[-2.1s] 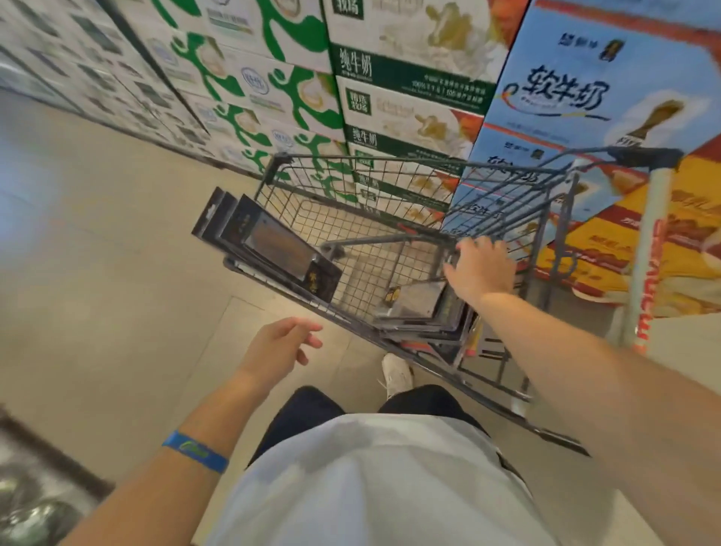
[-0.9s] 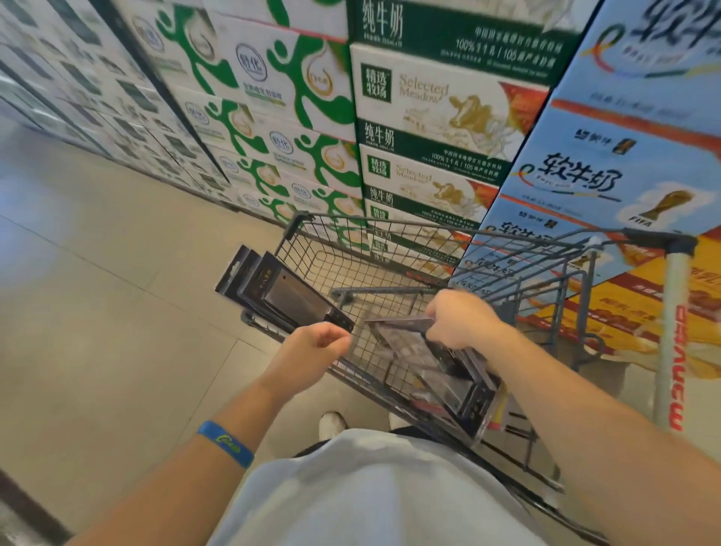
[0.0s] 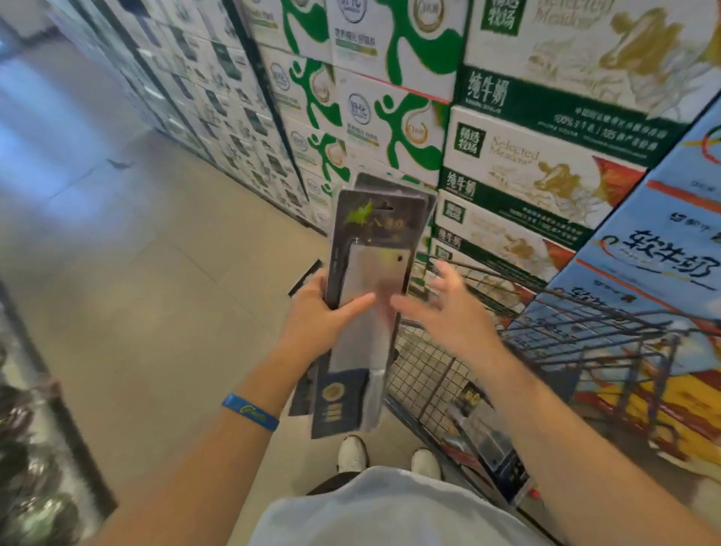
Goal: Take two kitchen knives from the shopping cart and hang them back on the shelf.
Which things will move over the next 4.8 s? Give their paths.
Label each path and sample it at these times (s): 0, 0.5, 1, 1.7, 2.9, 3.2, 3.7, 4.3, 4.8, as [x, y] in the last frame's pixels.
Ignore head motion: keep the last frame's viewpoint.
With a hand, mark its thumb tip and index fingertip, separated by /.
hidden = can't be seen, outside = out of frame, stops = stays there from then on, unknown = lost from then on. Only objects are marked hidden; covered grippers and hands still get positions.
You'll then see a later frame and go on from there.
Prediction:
cleaver in black package: [363, 313] [334, 334] [271, 472] hidden hidden hidden hidden hidden hidden
cleaver in black package: [389, 187] [249, 355] outside hidden hidden hidden hidden hidden hidden
left hand: [377, 295]/[356, 274] [254, 375]/[247, 365] outside unknown
right hand: [386, 299]/[425, 262] [326, 348]/[337, 329] [245, 473]/[271, 448] unknown

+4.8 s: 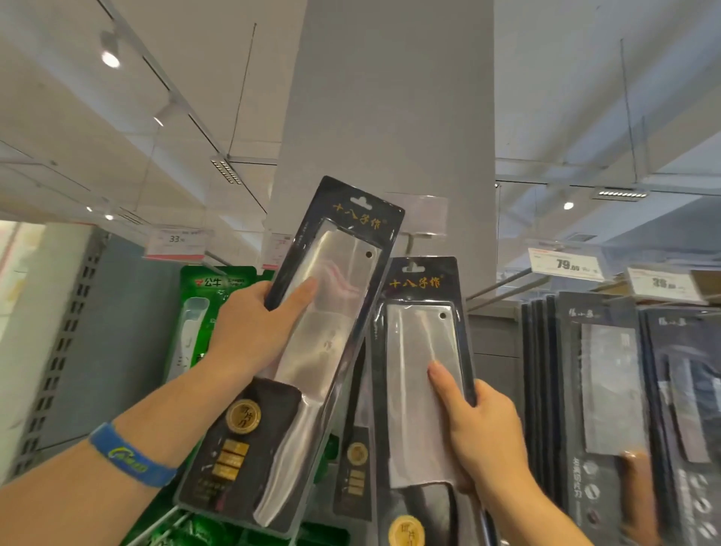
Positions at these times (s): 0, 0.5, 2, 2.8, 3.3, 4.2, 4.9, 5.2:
cleaver in black package: [426, 405] [437, 414] [410, 419] [401, 481] stops
cleaver in black package: [306, 355] [311, 362] [312, 383] [361, 388] [375, 437] [378, 413] [362, 402] [371, 404]
clear plastic price tag holder: [417, 214] [424, 215] [420, 226] [409, 240] [413, 230] stops
left hand: [314, 277]/[299, 302] [316, 281]/[302, 309] [316, 319]/[305, 342] [352, 345]/[350, 366] [369, 420]/[351, 438] [383, 371]/[372, 385] [348, 353]/[345, 367] [362, 352]/[351, 360]
right hand: [437, 364]/[452, 410] [438, 359]/[465, 414] [413, 351]/[432, 389] [414, 246]/[421, 219] [419, 234]/[415, 239] [420, 231]/[417, 236] [424, 233]/[422, 235] [421, 231]/[424, 243]

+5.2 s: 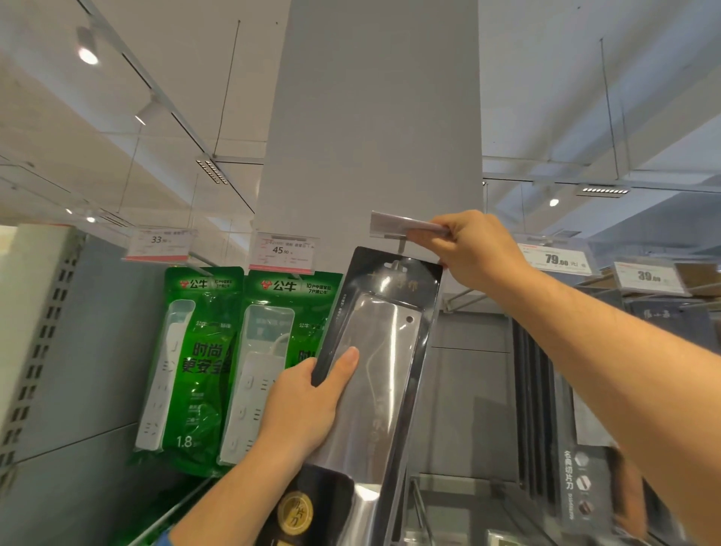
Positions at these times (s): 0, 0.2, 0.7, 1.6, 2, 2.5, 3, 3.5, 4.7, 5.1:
cleaver in black package: [363, 403] [360, 405] [360, 403] [342, 399] [354, 401] [360, 408] [390, 411] [368, 412] hidden hidden
clear plastic price tag holder: [407, 225] [407, 225] [409, 226] [404, 225] [406, 227] [406, 225] [410, 233] [400, 244] hidden hidden
left hand: [352, 351]/[342, 360] [351, 353]/[339, 361] [354, 341]/[340, 373] [344, 336]/[329, 367] [348, 337]/[343, 369] [355, 341]/[346, 364] [368, 378]/[348, 383] [337, 457]/[346, 466] unknown
right hand: [411, 226]/[413, 239] [410, 226]/[413, 239] [413, 226]/[414, 236] [412, 225]/[412, 232] [410, 225]/[411, 234] [409, 224]/[411, 235] [408, 232]/[408, 226] [418, 403]/[414, 387] unknown

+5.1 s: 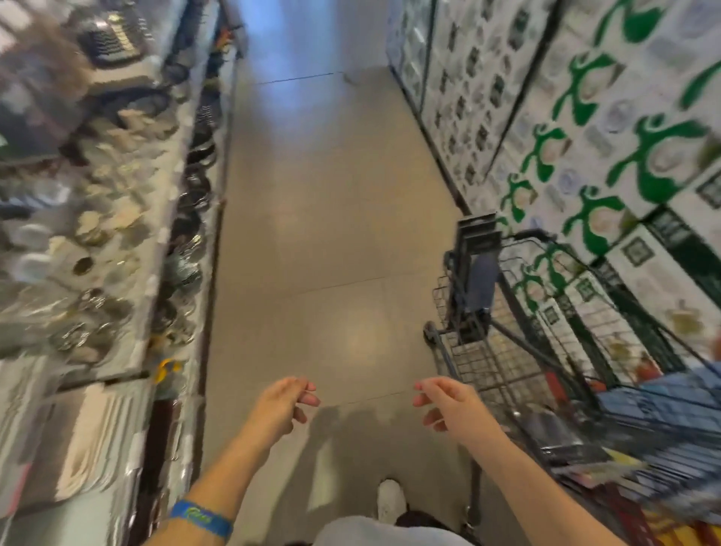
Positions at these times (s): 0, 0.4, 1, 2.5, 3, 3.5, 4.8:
cleaver in black package: [552, 433] [552, 433] [552, 433] [534, 402] [561, 377] [568, 329] [697, 309]
cleaver in yellow package: hidden [611, 448] [611, 448] [611, 448] [611, 448] [586, 418] outside
left hand: [308, 379]/[319, 387] [383, 315]/[387, 326] [480, 288]/[479, 301] [551, 310]/[545, 321] [557, 351]/[572, 345] [584, 316]/[585, 306] [712, 285]/[719, 284]
right hand: [431, 382]/[420, 388] [501, 365]/[489, 366] [536, 376]/[523, 375] [551, 423]/[553, 425] [620, 349]/[617, 374] [612, 451]/[623, 453] outside

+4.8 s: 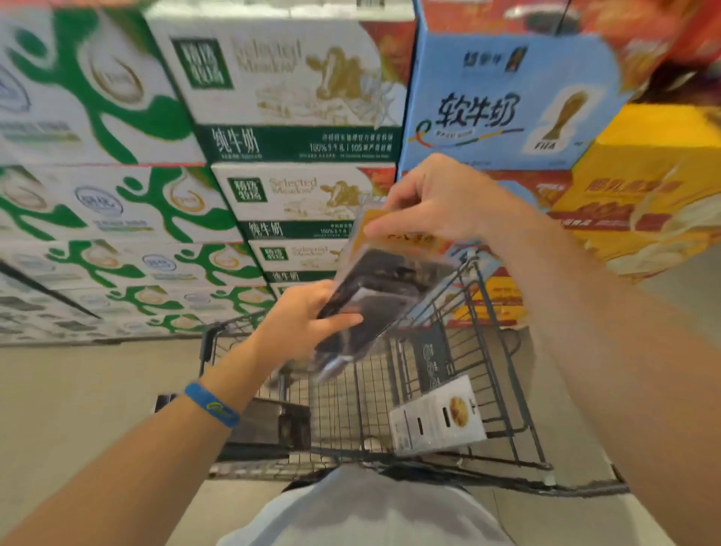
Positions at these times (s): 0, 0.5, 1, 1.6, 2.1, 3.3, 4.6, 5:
cleaver in black package: [366, 310] [358, 226] [395, 239] outside hidden hidden hidden hidden
cleaver in yellow package: [389, 270] [423, 183] [583, 261] hidden hidden hidden hidden hidden
left hand: [360, 315]/[361, 309] [341, 184]/[352, 184] [416, 147]/[408, 134] unknown
right hand: [364, 215]/[396, 224] [434, 171]/[403, 186] [708, 184]/[644, 207] unknown

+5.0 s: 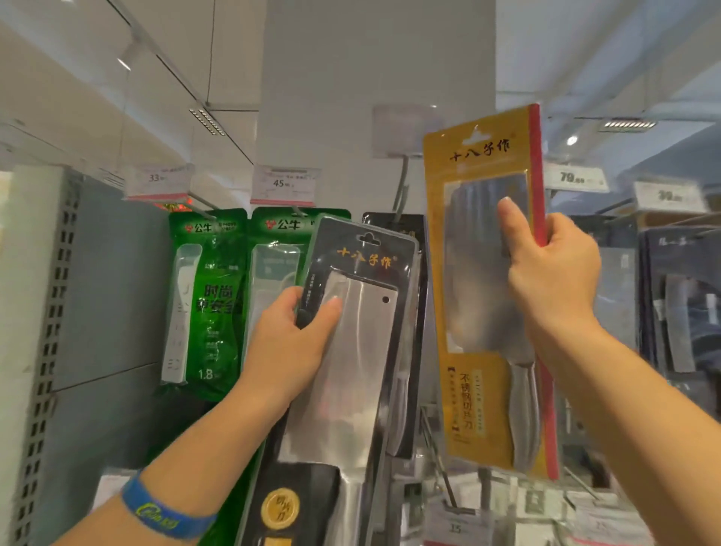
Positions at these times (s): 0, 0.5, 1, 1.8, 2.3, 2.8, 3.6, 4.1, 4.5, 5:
cleaver in black package: [338, 388] [343, 342] [348, 328] [345, 335] [352, 335] [384, 350] [382, 335] stops
cleaver in yellow package: [491, 295] [508, 269] [507, 262] [499, 275] [510, 284] [498, 294] [478, 323] [463, 336] [420, 341] [407, 335]
left hand: [336, 294]/[333, 297] [353, 244]/[348, 260] [352, 235]/[347, 251] [358, 244]/[346, 268] [364, 241]/[360, 259] [379, 256]/[360, 266] [343, 211]/[350, 211] [392, 127]/[380, 127] [399, 129]/[397, 134] [392, 136]/[388, 157]
right hand: [513, 192]/[526, 246] [516, 166]/[530, 216] [524, 160]/[526, 205] [513, 174]/[521, 224] [523, 180]/[530, 226] [511, 196]/[519, 241] [499, 211]/[494, 255] [488, 228]/[479, 271] [431, 243]/[437, 266] [425, 246]/[432, 263]

